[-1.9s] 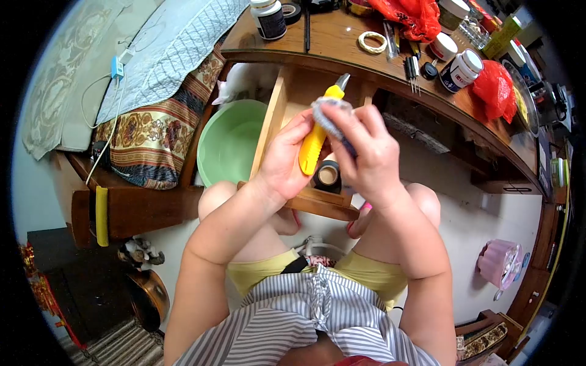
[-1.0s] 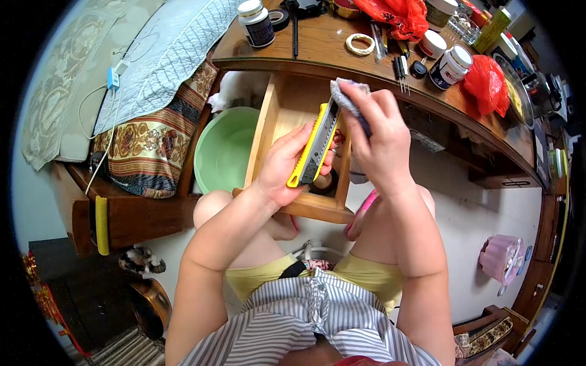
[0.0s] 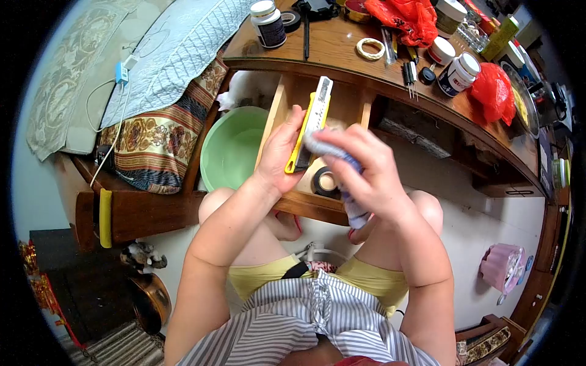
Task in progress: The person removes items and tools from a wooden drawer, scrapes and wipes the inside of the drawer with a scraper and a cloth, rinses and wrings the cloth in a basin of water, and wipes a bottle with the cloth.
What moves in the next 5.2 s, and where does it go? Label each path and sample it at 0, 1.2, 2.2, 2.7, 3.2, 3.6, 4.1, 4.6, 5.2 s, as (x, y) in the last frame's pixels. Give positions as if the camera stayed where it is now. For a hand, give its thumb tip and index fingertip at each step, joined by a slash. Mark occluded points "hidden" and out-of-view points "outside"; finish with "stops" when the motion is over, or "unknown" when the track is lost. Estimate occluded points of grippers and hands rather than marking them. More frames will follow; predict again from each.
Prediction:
yellow utility knife: (310, 125) (335, 43) stops
white and blue cloth: (339, 167) (382, 140) (385, 152) (391, 152) (385, 158) (383, 159) (388, 157) (387, 154) (367, 128)
keys with red cord: (347, 142) (347, 142) (341, 144) (324, 130) (319, 130) (326, 84) (349, 20) (356, 27) (353, 30)
left hand: (298, 112)/(322, 112) (337, 32)/(327, 34) (335, 147)/(329, 139) (324, 121)/(323, 122) (317, 116)/(322, 115) (321, 99)/(324, 76) (346, 27)/(348, 18) (349, 23)/(352, 15) (350, 108)/(351, 85)
right hand: (333, 159)/(323, 137) (388, 108)/(380, 90) (382, 117)/(373, 104) (389, 118)/(378, 104) (380, 124)/(370, 110) (381, 124)/(369, 110) (385, 120)/(373, 106) (382, 116)/(369, 103) (376, 119)/(376, 82)

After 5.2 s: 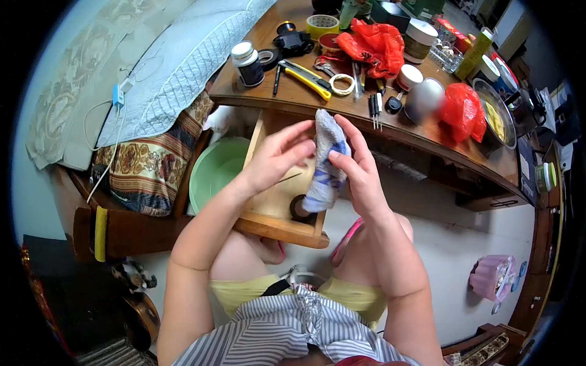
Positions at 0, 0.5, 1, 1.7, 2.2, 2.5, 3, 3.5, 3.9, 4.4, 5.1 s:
white and blue cloth: (327, 161) (271, 152) (236, 141) (249, 160) (317, 165) (335, 167) (335, 155) (353, 131) (346, 138) (355, 154) (349, 154)
thin metal rod: (289, 178) (289, 178) (289, 178) (294, 176) (297, 175) (305, 150) (323, 158) (291, 87) (291, 83) stops
black tape roll: (302, 208) (302, 208) (302, 208) (302, 208) (302, 208) (302, 208) (302, 208) (302, 208) (302, 208) (305, 204) (235, 101)
left hand: (311, 145)/(315, 123) (265, 136)/(275, 130) (218, 117)/(239, 115) (236, 127)/(244, 125) (284, 182)/(284, 179) (298, 165)/(299, 162) (321, 157)/(327, 150) (291, 100)/(284, 90) (303, 77)/(291, 77) (304, 199)/(301, 186) (230, 105)/(232, 104)
right hand: (333, 153)/(336, 119) (313, 151)/(310, 134) (240, 153)/(251, 121) (256, 170)/(252, 158) (319, 162)/(321, 146) (338, 159)/(339, 143) (341, 145)/(345, 126) (358, 118)/(363, 106) (354, 120)/(350, 109) (361, 126)/(346, 117) (354, 130)/(341, 123)

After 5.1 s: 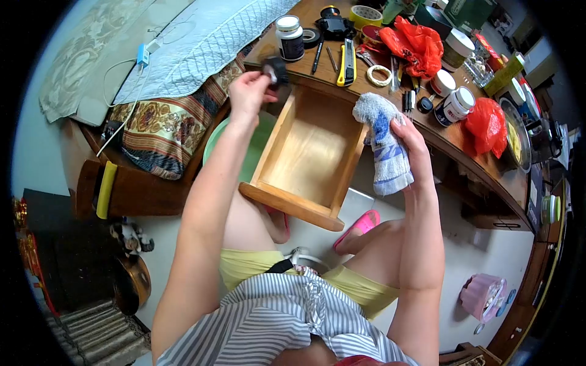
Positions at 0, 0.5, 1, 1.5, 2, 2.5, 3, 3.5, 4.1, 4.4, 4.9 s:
white and blue cloth: (385, 142) (368, 140) (324, 137) (307, 119) (321, 102) (316, 105) (343, 138) (326, 135) (289, 155) (316, 112) (294, 104)
black tape roll: (274, 71) (268, 49) hidden hidden hidden hidden hidden hidden hidden hidden hidden
left hand: (268, 74)/(269, 74) (257, 43)/(248, 44) (269, 99)/(271, 99) (290, 137)/(291, 122) (287, 141)/(293, 125) (291, 133)/(290, 122) (290, 121)/(281, 119) (292, 119)/(283, 117) (293, 113)/(289, 121) (288, 141)/(286, 115) (266, 108)/(283, 121)
right hand: (394, 119)/(380, 111) (373, 117)/(362, 111) (328, 135)/(329, 120) (314, 136)/(312, 120) (315, 118)/(314, 111) (321, 121)/(323, 107) (338, 124)/(343, 116) (326, 154)/(320, 133) (302, 170)/(297, 160) (320, 120)/(322, 111) (301, 110)/(297, 94)

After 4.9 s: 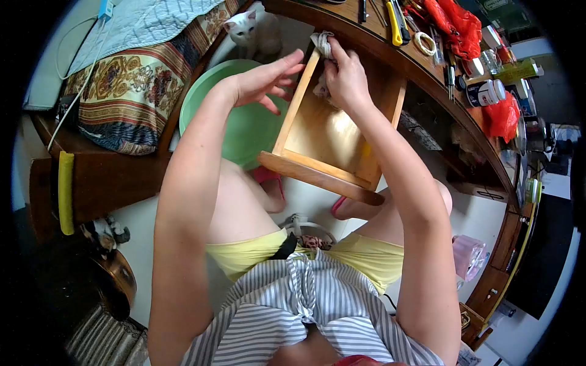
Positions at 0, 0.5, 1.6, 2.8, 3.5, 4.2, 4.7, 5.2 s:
white and blue cloth: (323, 53) (280, 143) (399, 143) (395, 115) (300, 128) (328, 99) (321, 156) (311, 134)
yellow plastic scraper: (365, 152) (365, 152) (365, 152) (371, 90) (316, 64) (317, 67) (306, 67) (301, 70)
left hand: (300, 53)/(303, 72) (317, 85)/(309, 64) (316, 76)/(306, 67) (342, 92)/(344, 76) (305, 71)/(306, 61) (302, 74)/(304, 62) (300, 71)/(300, 62) (297, 76)/(297, 64)
right hand: (331, 61)/(328, 41) (310, 161)/(283, 148) (420, 155)/(407, 137) (401, 111)/(399, 96) (318, 139)/(302, 132) (347, 108)/(335, 97) (335, 158)/(322, 151) (322, 155)/(315, 138)

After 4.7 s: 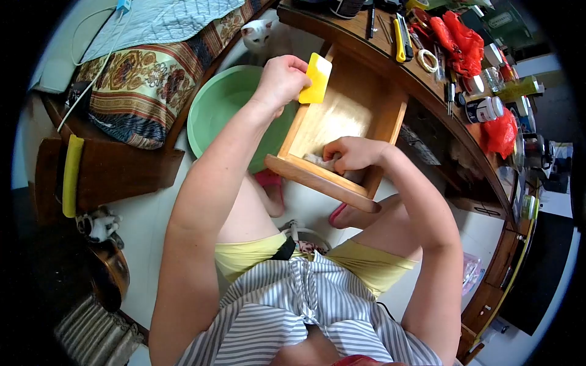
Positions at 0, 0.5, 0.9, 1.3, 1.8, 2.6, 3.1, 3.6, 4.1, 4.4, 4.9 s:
white and blue cloth: (322, 163) (315, 142) (328, 150) stops
yellow plastic scraper: (315, 79) (310, 82) (357, 75) hidden hidden (324, 122) (335, 126) (327, 94) (360, 90) (346, 99) (368, 92)
left hand: (309, 82)/(309, 72) (306, 86)/(306, 74) (328, 87)/(319, 75) (314, 112)/(304, 94) (313, 123)/(305, 96) (311, 121)/(300, 94) (311, 118)/(300, 93) (311, 119)/(301, 95) (311, 118)/(301, 95) (329, 91)/(343, 61) (348, 86)/(355, 78)
right hand: (336, 166)/(324, 159) (324, 162)/(318, 146) (367, 92)/(372, 95) (362, 67)/(361, 60) (355, 96)/(356, 96) (343, 133)/(343, 132) (351, 140)/(353, 142) (349, 102)/(350, 103) (372, 99)/(370, 99) (362, 112)/(362, 109) (427, 148)/(429, 136)

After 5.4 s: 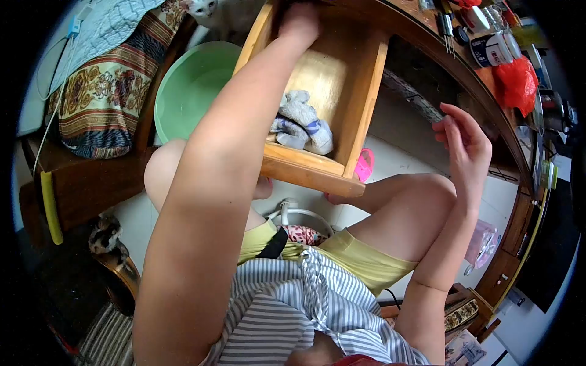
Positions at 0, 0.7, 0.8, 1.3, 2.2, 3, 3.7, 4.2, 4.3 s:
white and blue cloth: (302, 124) (302, 124) (302, 124) (302, 124) (321, 20) (295, 58) (321, 136) (344, 144) (340, 142)
yellow plastic scraper: hidden hidden hidden (298, 76) (242, 17) (259, 21) (266, 23) (257, 27) (260, 26)
left hand: (309, 20)/(312, 10) (340, 23)/(338, 25) (319, 54)/(320, 56) (292, 46)/(300, 46) (225, 32)/(234, 14) (247, 73)/(256, 17) (249, 66)/(262, 22) (248, 62)/(250, 27) (248, 62)/(247, 26)
right hand: (448, 120)/(443, 107) (423, 122)/(416, 110) (426, 123)/(418, 111) (418, 124)/(413, 110) (311, 55)/(309, 40) (297, 77)/(276, 50) (321, 138)/(314, 141) (310, 140)/(319, 130) (302, 134)/(315, 127)

